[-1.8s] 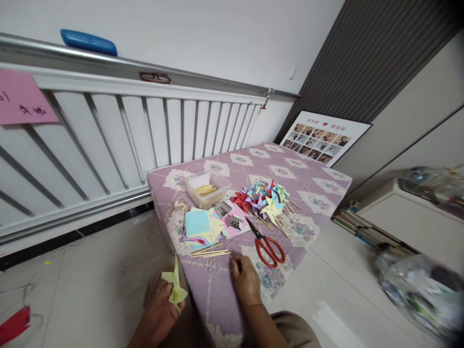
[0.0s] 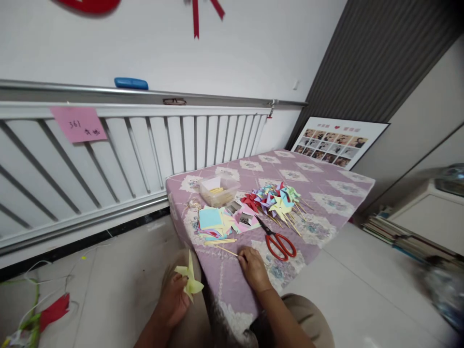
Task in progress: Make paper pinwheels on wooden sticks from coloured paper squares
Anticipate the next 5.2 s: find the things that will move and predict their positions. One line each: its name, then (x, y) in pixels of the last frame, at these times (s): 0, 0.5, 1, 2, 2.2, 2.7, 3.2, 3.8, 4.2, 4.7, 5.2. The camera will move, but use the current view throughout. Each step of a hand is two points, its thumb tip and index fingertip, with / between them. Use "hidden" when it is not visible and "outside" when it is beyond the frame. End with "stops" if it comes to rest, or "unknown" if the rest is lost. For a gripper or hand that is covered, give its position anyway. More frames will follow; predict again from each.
yellow paper pinwheel: (189, 277) (195, 288) (204, 276) (218, 277) (217, 276) (235, 297) (230, 303) (223, 304) (222, 304) (221, 304) (224, 301)
wooden stick: (228, 251) (234, 258) (243, 257) (252, 279) (259, 299) (248, 292) (239, 296) (230, 299) stops
left hand: (189, 276)/(188, 273) (197, 288)/(195, 287) (206, 275)/(204, 271) (217, 275)/(215, 271) (218, 275)/(215, 272) (234, 286)/(232, 287) (230, 290)/(227, 296) (223, 294)/(221, 296) (222, 296)/(218, 299) (226, 294)/(218, 298) (225, 293)/(220, 297)
right hand: (241, 256)/(239, 259) (249, 264)/(245, 264) (253, 262)/(252, 262) (261, 274)/(257, 278) (263, 278)/(256, 277) (252, 288)/(248, 302) (244, 293)/(236, 307) (236, 299)/(236, 317) (232, 301)/(236, 319) (231, 304)/(235, 321) (233, 306)/(233, 320)

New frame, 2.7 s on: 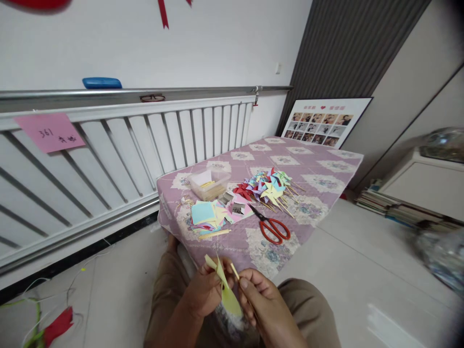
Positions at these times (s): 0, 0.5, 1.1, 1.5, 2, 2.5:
yellow paper pinwheel: (223, 284) (219, 291) (212, 293) (211, 293) (210, 294) (213, 290)
wooden stick: (239, 278) (229, 284) (220, 288) (218, 289) (218, 289) (221, 291)
left hand: (221, 274)/(221, 275) (218, 279)/(216, 285) (210, 284)/(210, 286) (210, 286)/(207, 289) (214, 283)/(208, 288) (212, 282)/(209, 286)
right hand: (239, 273)/(238, 288) (230, 280)/(225, 294) (221, 286)/(225, 304) (218, 289)/(224, 306) (218, 292)/(223, 308) (221, 294)/(223, 308)

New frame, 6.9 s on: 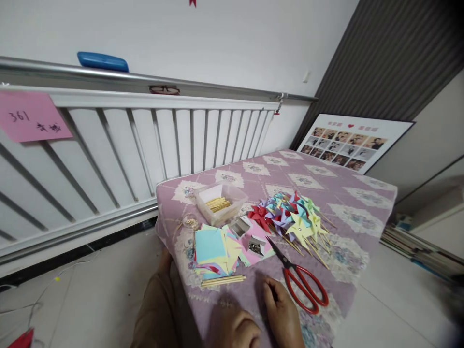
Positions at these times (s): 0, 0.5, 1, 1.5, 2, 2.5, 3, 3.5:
light blue paper square: (210, 245) (212, 243) (212, 242) (224, 261) (248, 328) (246, 333) outside outside
right hand: (265, 284)/(261, 280) (261, 282)/(258, 278) (260, 282)/(258, 278) (261, 282)/(258, 279) (277, 290)/(270, 286) outside outside outside

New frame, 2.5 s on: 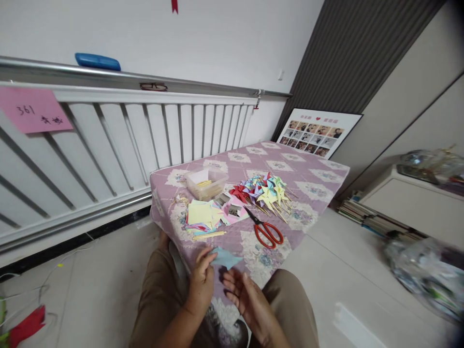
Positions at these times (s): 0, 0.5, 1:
light blue paper square: (225, 258) (230, 272) (231, 269)
left hand: (208, 266)/(217, 255) (213, 276)/(208, 256) (222, 270)/(225, 266)

